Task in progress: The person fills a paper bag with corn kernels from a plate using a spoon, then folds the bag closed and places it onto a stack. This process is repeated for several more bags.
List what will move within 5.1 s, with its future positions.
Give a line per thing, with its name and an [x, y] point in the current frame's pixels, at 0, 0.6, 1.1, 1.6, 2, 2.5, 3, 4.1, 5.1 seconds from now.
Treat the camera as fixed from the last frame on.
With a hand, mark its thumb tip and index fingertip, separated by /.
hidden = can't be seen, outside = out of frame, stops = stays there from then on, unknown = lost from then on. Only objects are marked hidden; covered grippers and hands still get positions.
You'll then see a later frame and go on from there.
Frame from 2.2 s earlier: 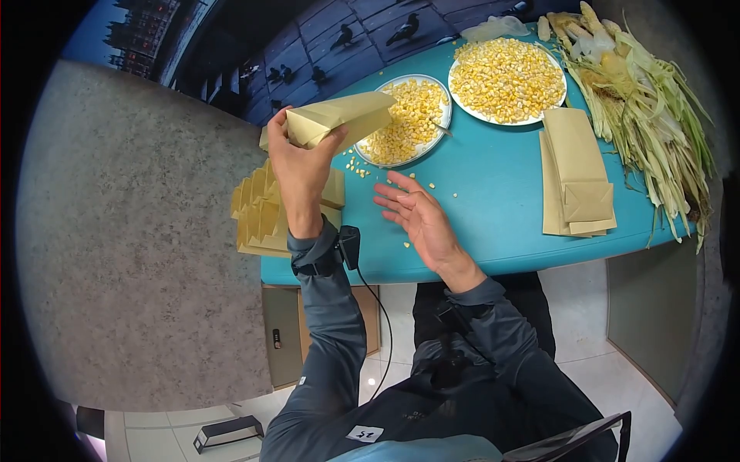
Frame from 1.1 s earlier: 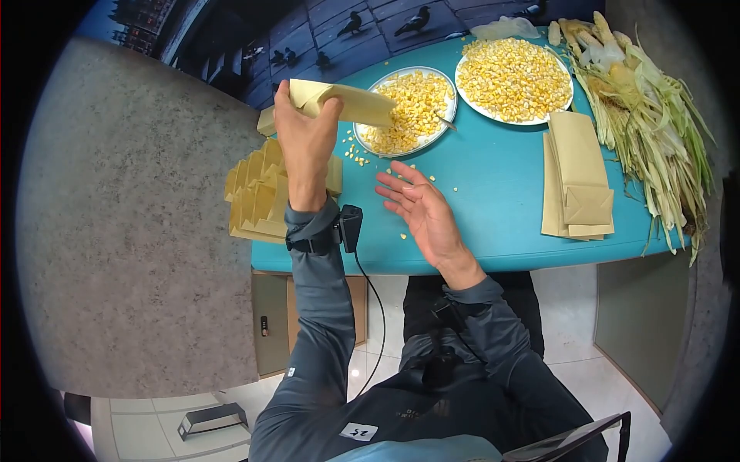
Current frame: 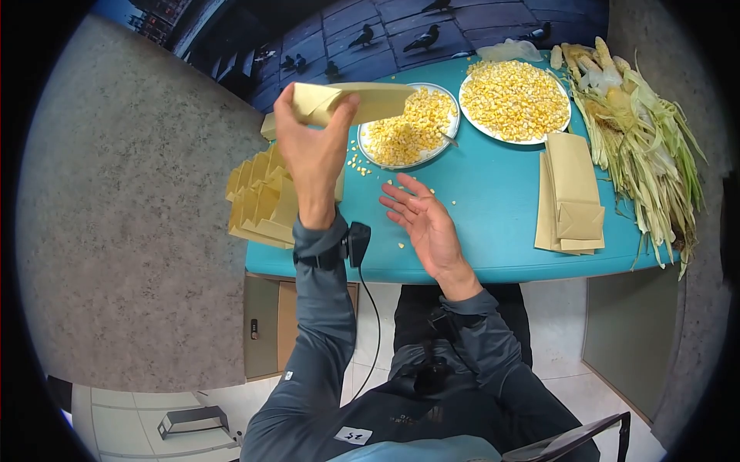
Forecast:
tan paper bag: [353, 102] [349, 107] [358, 118] [358, 126] [399, 181] [369, 209] [370, 206] [380, 220] [459, 224]
left hand: [353, 98]/[297, 89] [356, 102]/[298, 90] [360, 108]/[306, 95] [364, 143]/[300, 127] [414, 250]/[348, 213] [360, 259]/[351, 234] [367, 253]/[348, 223] [382, 254]/[383, 233] [456, 246]/[455, 218]

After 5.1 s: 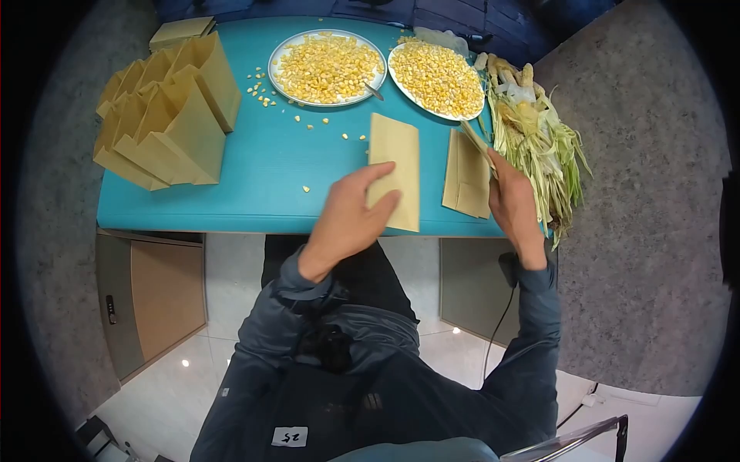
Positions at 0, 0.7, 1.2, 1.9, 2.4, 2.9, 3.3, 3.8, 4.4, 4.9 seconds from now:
tan paper bag: [395, 171] [385, 138] [382, 146] hidden hidden hidden hidden hidden hidden hidden
stack of flat paper bags: [471, 169] [469, 159] [482, 166] [492, 185] [482, 178] [477, 171] [416, 181] [341, 216] [180, 268] [155, 291]
left hand: [393, 192]/[389, 165] [385, 162]/[359, 107] [384, 172]/[386, 139] [418, 171]/[420, 164] [388, 174]/[364, 120] [427, 182]/[413, 157] [406, 201]/[403, 163] [342, 261]/[269, 211] [220, 301]/[200, 282] [196, 319]/[179, 297]
right hand: [490, 185]/[485, 155] [452, 177]/[479, 182] [475, 179]/[484, 182] [424, 192]/[425, 189] [487, 200]/[486, 185] [481, 199]/[481, 188] [458, 192]/[466, 159] [362, 216]/[368, 168] [208, 277]/[203, 243] [172, 291]/[167, 274]

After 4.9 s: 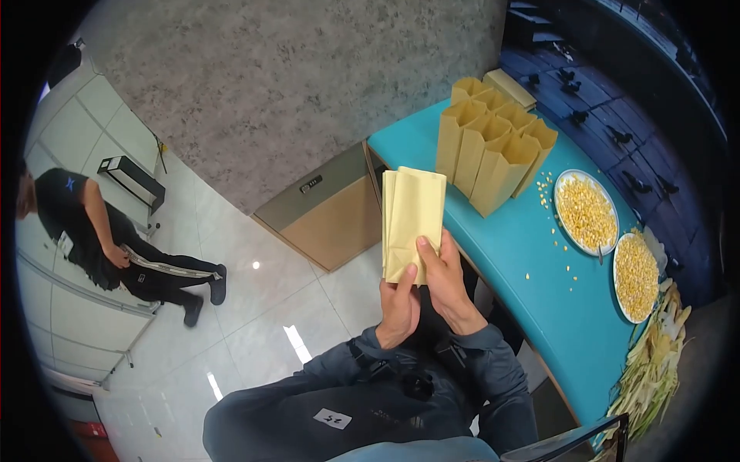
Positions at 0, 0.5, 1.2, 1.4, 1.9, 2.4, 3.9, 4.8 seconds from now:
stack of flat paper bags: [413, 224] [388, 191] [417, 131] [415, 128] [415, 140] stops
tan paper bag: [467, 90] [467, 90] [467, 90] [467, 90] [467, 90] hidden [533, 153] [574, 197]
left hand: [409, 266]/[408, 244] [395, 216]/[406, 214] [403, 274]/[404, 258] [390, 279]/[390, 269] [392, 278]/[391, 272] [399, 270]/[399, 264] [546, 251]/[512, 173] [575, 221]/[560, 185]
right hand: [421, 237]/[419, 225] [406, 226]/[405, 232] [414, 148]/[414, 151] [407, 145]/[413, 148] [408, 148]/[416, 149] [443, 92]/[445, 84] [606, 103]/[595, 90] [584, 262]/[590, 249]

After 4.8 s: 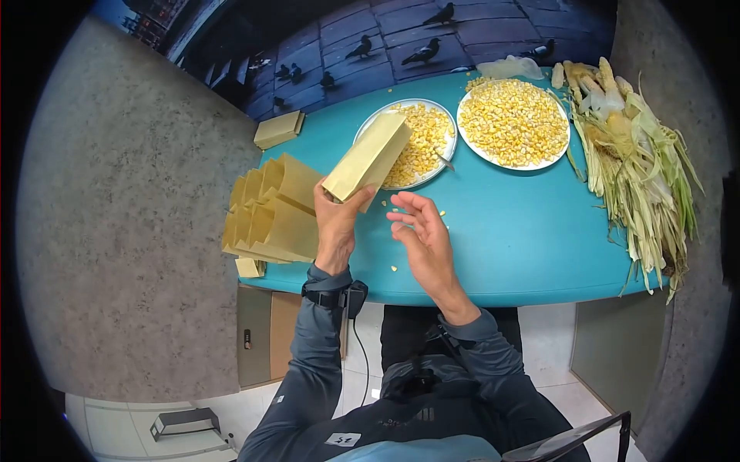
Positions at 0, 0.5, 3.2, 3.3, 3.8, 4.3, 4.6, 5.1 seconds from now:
tan paper bag: [369, 156] [357, 147] [357, 120] [356, 119] [363, 111] [372, 112] [372, 114] [363, 120]
left hand: [370, 188]/[337, 174] [359, 170]/[315, 156] [351, 136]/[309, 116] [349, 134]/[307, 115] [356, 125]/[314, 106] [362, 125]/[322, 97] [363, 128]/[323, 98] [356, 138]/[315, 103]
right hand: [394, 224]/[398, 197] [408, 222]/[400, 213] unknown

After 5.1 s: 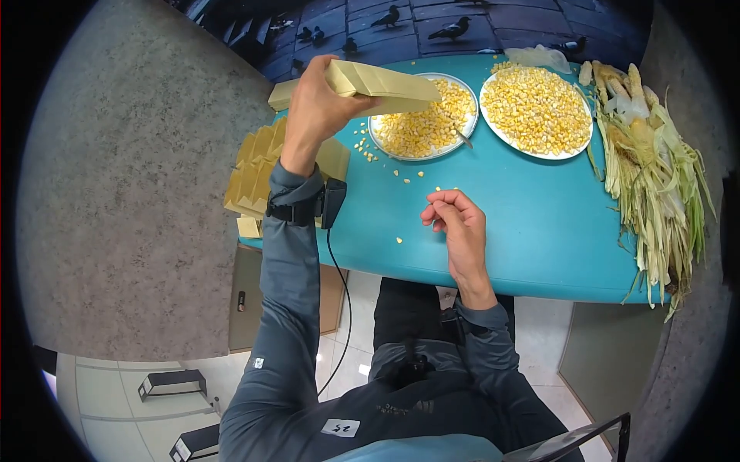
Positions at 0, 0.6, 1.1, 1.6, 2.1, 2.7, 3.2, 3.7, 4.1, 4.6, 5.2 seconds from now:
tan paper bag: [383, 88] [374, 89] [379, 91] [380, 87] [367, 98] [378, 225] [361, 235] [250, 269] [238, 204] [243, 209] [243, 209]
left hand: [375, 100]/[337, 62] [370, 103]/[329, 60] [376, 98]/[340, 53] [373, 95]/[337, 54] [364, 115]/[315, 86] [349, 288]/[327, 242] [341, 259]/[336, 254] [252, 303]/[254, 287] [293, 333]/[287, 328] [297, 339]/[292, 336] [323, 310]/[317, 308]
right hand: [439, 201]/[428, 199] [442, 208]/[430, 207] [446, 209]/[434, 208] [439, 201]/[427, 199] [428, 208]/[417, 206] [368, 256]/[380, 222] [347, 274]/[351, 247] [262, 292]/[269, 285] [239, 226]/[247, 220] [242, 228]/[254, 225] [437, 137]/[450, 125]

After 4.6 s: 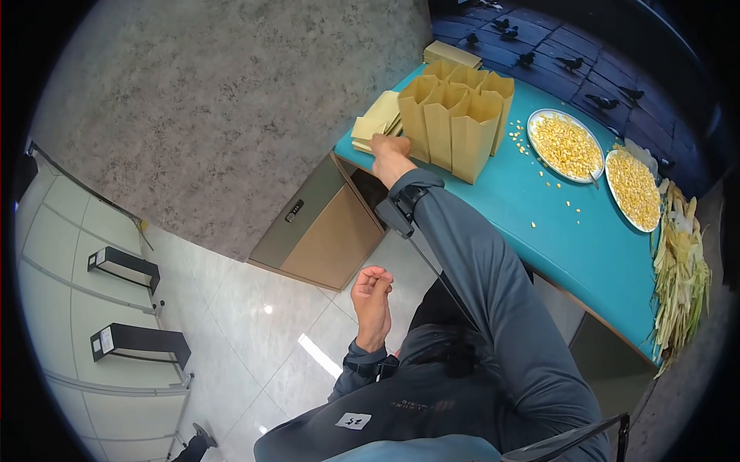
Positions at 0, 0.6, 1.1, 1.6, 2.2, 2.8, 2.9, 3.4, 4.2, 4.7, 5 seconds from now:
small metal spoon: [594, 180] [594, 178] [589, 164] [594, 146] [584, 139] [579, 150] [577, 144] [569, 128] [576, 140] [583, 152] [605, 164]
left hand: [386, 275]/[382, 270] [449, 254]/[444, 249] [474, 252]/[469, 246] [467, 248]/[462, 243] [465, 248]/[460, 243] [460, 249]/[455, 244] [460, 249]/[456, 243] [458, 248]/[453, 242] [464, 249]/[459, 244] stops
right hand: [372, 134]/[381, 140] [595, 168]/[603, 166] [605, 167]/[605, 164] [606, 146]/[605, 146] [596, 140]/[593, 139] [594, 153]/[592, 151] [591, 148]/[589, 145] [582, 129]/[581, 128] [589, 145]/[586, 142] [593, 159]/[591, 156] [617, 166]/[616, 162]

